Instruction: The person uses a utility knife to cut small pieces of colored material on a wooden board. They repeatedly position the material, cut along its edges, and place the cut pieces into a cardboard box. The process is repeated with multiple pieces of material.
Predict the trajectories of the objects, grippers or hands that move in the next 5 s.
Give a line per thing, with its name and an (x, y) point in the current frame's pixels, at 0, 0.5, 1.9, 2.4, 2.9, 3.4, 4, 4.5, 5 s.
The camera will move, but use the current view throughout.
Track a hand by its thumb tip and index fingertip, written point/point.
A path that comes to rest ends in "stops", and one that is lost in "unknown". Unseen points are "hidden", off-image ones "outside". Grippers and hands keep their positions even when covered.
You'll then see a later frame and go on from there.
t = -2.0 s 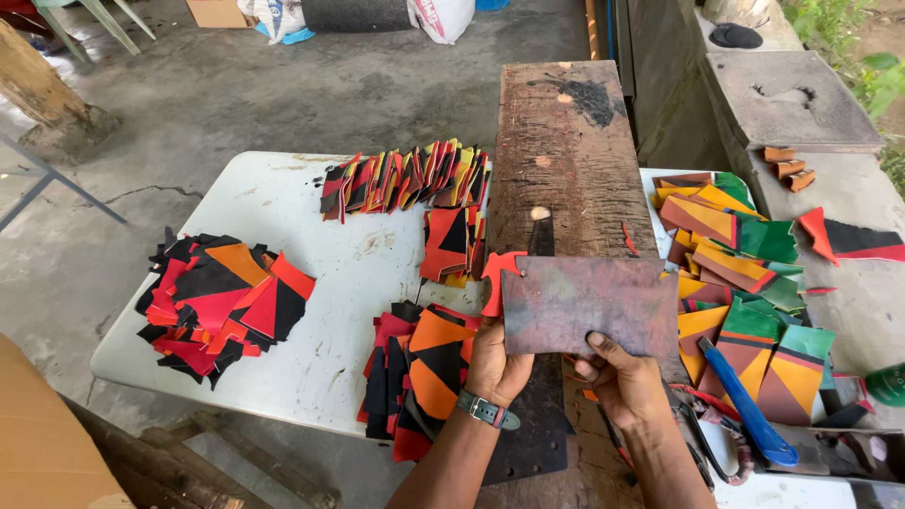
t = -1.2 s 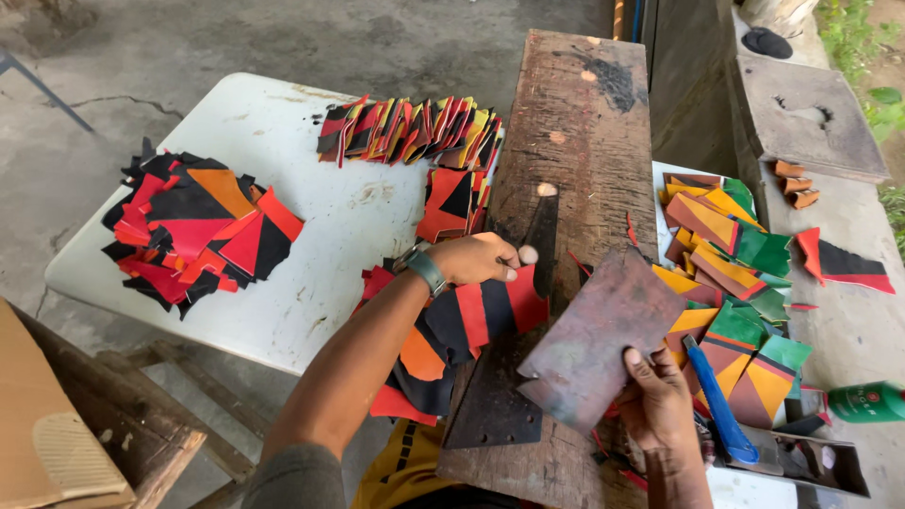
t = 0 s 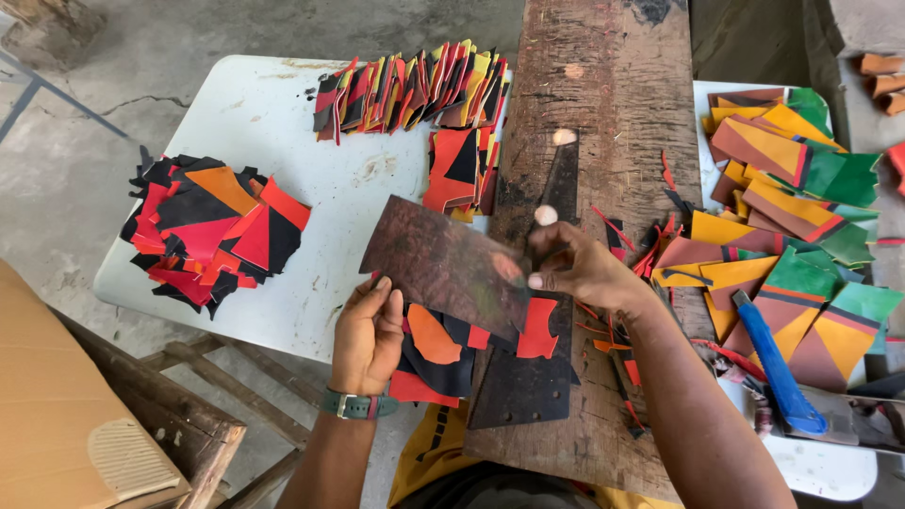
brown rectangular template sheet: (447, 269) (456, 290) (638, 250) (643, 254) (649, 251) (657, 258) (666, 251) (630, 265) (632, 268)
red and black striped leather piece: (518, 328) (518, 328) (456, 294) (419, 269) (395, 297) stops
orange, black and pink leather piece: (205, 208) (205, 208) (205, 208) (205, 208) (223, 201) (221, 202) (298, 217) (542, 304) (534, 293)
left hand: (378, 285)/(373, 283) (405, 320)/(391, 323) (462, 297)/(438, 270) (452, 322)/(455, 293) (264, 232)/(212, 216) (238, 219)/(195, 194) (308, 204)/(308, 174) (478, 266)/(537, 255) (515, 262)/(526, 259)
right hand: (530, 284)/(532, 249) (519, 298)/(524, 265) (670, 273)/(695, 240) (655, 264)/(691, 228) (660, 273)/(681, 241) (666, 279)/(679, 254) (697, 271)/(705, 242) (609, 323)/(613, 293) (624, 309)/(639, 281)

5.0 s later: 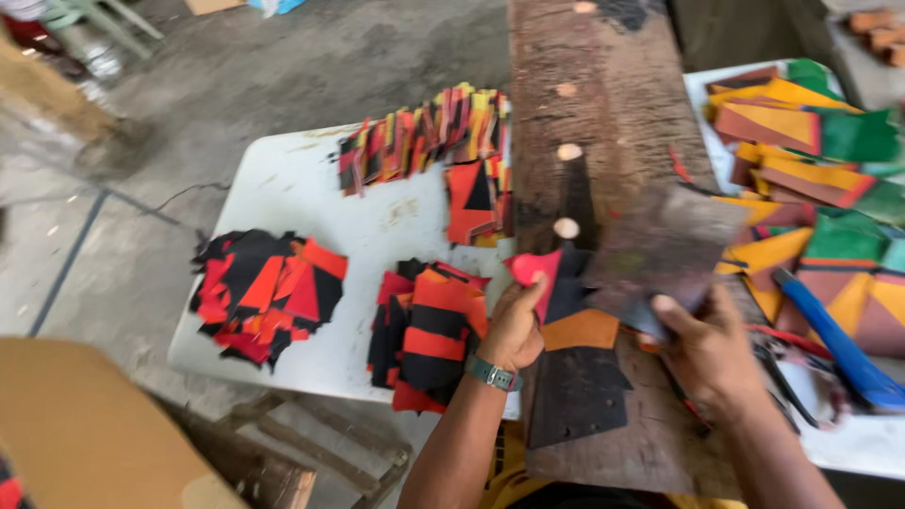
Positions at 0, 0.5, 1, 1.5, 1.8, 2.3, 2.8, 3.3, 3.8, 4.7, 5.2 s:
brown rectangular template sheet: (662, 262) (761, 221) (799, 219) (759, 231) (775, 220) (742, 246) (780, 225) (772, 230) (671, 269) (663, 294) (678, 261)
orange, black and pink leather piece: (566, 300) (567, 304) (576, 303) (572, 308) (578, 308) (578, 310) (573, 313) (571, 318) (574, 342) (560, 259) (583, 332)
left hand: (544, 275)/(554, 271) (544, 278)/(562, 269) (530, 260)/(570, 255) (526, 260)/(571, 255) (529, 259)/(580, 257) (541, 269)/(571, 261) (530, 268)/(567, 261) (516, 269)/(566, 267) (590, 307)/(605, 295) (567, 277)/(558, 268) (551, 333)/(574, 307)
right hand: (662, 304)/(672, 274) (719, 301)/(738, 270) (758, 305)/(781, 263) (755, 304)/(771, 260) (766, 296)/(788, 251) (753, 305)/(763, 272) (779, 302)/(800, 262) (771, 308)/(791, 270) (689, 325)/(691, 281) (649, 324)/(651, 294) (671, 321)/(665, 282)

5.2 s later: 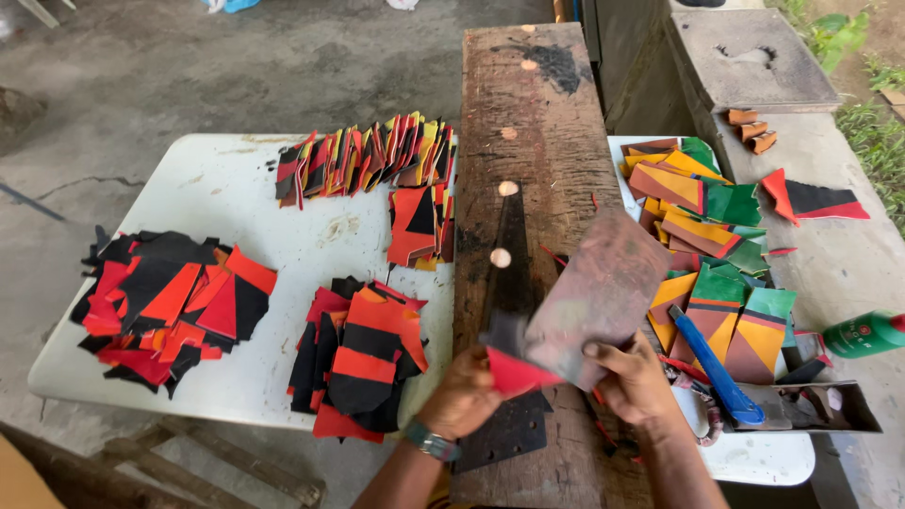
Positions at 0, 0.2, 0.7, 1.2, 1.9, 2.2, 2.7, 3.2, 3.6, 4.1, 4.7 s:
brown rectangular template sheet: (597, 297) (567, 302) (633, 315) (594, 299) (597, 368) (639, 286) (616, 306) (562, 323) (692, 296) (615, 366) (598, 372)
orange, black and pink leather piece: (515, 356) (538, 412) (526, 323) (514, 351) (497, 357) (513, 340) (525, 361) (501, 318) (505, 334) (508, 353) (501, 335)
left hand: (484, 358)/(506, 334) (510, 375)/(535, 340) (536, 341)/(526, 303) (515, 326)/(529, 327) (486, 305)/(521, 317) (478, 314)/(498, 312) (513, 376)/(522, 339) (496, 310)/(498, 285) (471, 300)/(496, 300) (492, 351)/(510, 334) (491, 329)/(520, 337)
right hand: (589, 351)/(585, 315) (593, 361)/(582, 315) (628, 358)/(640, 321) (605, 345)/(609, 314) (609, 354)/(613, 328) (672, 301)/(672, 286) (650, 321)/(642, 297) (572, 350)/(568, 316) (712, 332)/(722, 306) (642, 357)/(633, 338) (595, 359)/(590, 330)

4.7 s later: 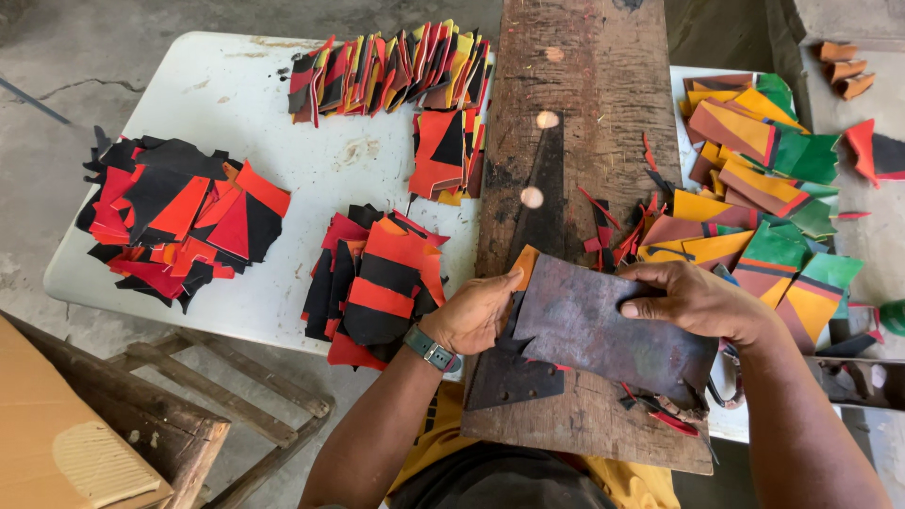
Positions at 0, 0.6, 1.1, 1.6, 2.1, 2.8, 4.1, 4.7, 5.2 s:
brown rectangular template sheet: (615, 325) (613, 327) (612, 321) (596, 315) (590, 305) (674, 238) stops
orange, black and pink leather piece: (520, 280) (519, 277) (515, 272) (511, 273) (527, 327) (503, 295) (516, 256) (490, 242) (490, 242)
dark tapered saw blade: (509, 361) (509, 361) (509, 361) (509, 361) (509, 361) (509, 361) (582, 332) (513, 327) (513, 304)
blue utility knife: (778, 353) (778, 353) (778, 353) (778, 353) (778, 353) (778, 353) (778, 353) (725, 301) (855, 390)
left hand: (511, 273)/(540, 283) (527, 310)/(548, 290) (521, 298)/(535, 287) (521, 293)/(536, 284) (512, 288)/(524, 285) (489, 288)/(491, 273) (501, 244)/(482, 220) (517, 320)/(504, 257) (627, 358)/(624, 307)
right hand: (617, 313)/(615, 283) (612, 309)/(614, 277) (609, 307)/(612, 276) (607, 314)/(614, 248) (604, 343)/(579, 313) (581, 385)/(582, 353) (614, 429)/(614, 387) (704, 336)/(740, 306) (811, 365)/(812, 332)

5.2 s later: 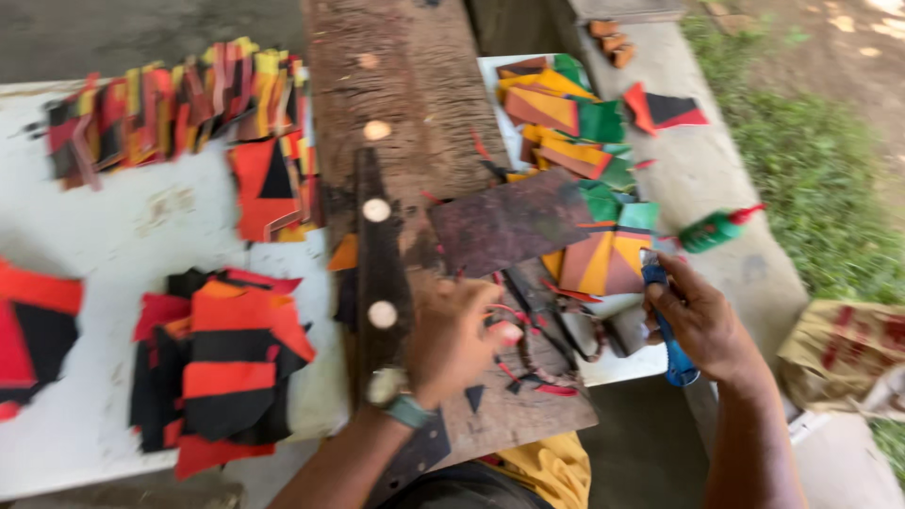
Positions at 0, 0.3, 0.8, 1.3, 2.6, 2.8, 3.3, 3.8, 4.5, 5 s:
blue utility knife: (666, 322) (682, 343) (724, 406) (737, 414) hidden hidden hidden (737, 329) (514, 420) (519, 418)
left hand: (514, 336)/(499, 290) (615, 355)/(615, 309) (598, 349)/(599, 303) (604, 351)/(606, 303) (602, 350)/(601, 304) (604, 347)/(601, 305) (614, 353)/(615, 306) (576, 290)/(568, 237) (382, 271)/(370, 237) (383, 262)/(369, 230)
right hand: (653, 293)/(648, 264) (669, 356)/(661, 320) (657, 370)/(629, 327) (651, 367)/(619, 334) (633, 353)/(625, 325) (642, 346)/(633, 327) (664, 350)/(658, 326) (714, 329)/(722, 305) (498, 386)/(487, 384) (507, 379)/(494, 376)

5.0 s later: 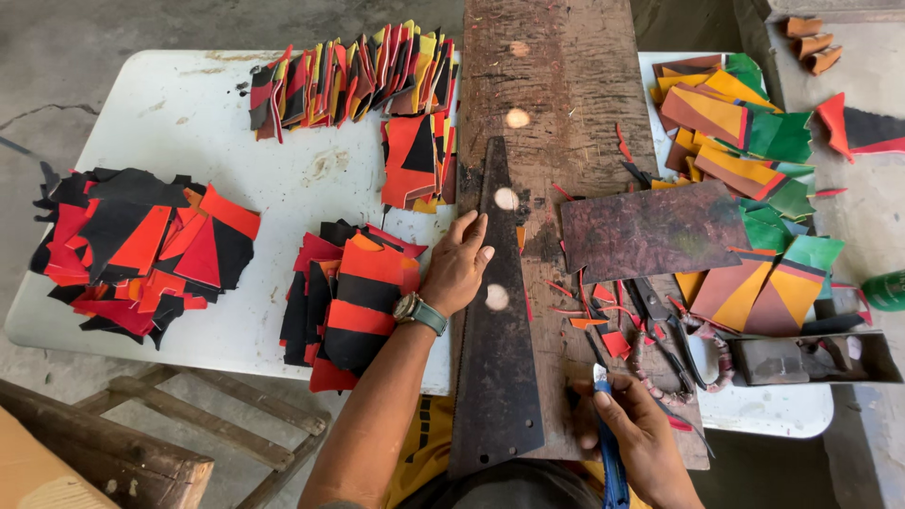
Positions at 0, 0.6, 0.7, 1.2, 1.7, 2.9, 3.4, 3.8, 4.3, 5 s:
dark tapered saw blade: (498, 332) (497, 332) (498, 333) (511, 335) (518, 338) (502, 332) (506, 334) (519, 340) (546, 309) (527, 337)
blue utility knife: (609, 438) (627, 424) (628, 409) (592, 313) (597, 316) (617, 311) (594, 317) (592, 308) (607, 311) (601, 339)
left hand: (491, 249)/(484, 216) (494, 251)/(487, 219) (496, 254)/(491, 217) (527, 304)/(513, 230) (532, 321)/(523, 238) (502, 318)/(483, 240) (510, 297)/(503, 234) (519, 314)/(520, 232) (546, 306)/(543, 244) (532, 303)/(528, 231)
right hand: (599, 394)/(583, 388) (617, 376)/(607, 375) (620, 360)/(611, 356) (553, 251)/(572, 257) (549, 253)/(568, 256) (587, 259)/(609, 269) (555, 253)/(573, 261) (546, 245)/(566, 250) (563, 261)/(576, 255) (553, 277)/(574, 278)

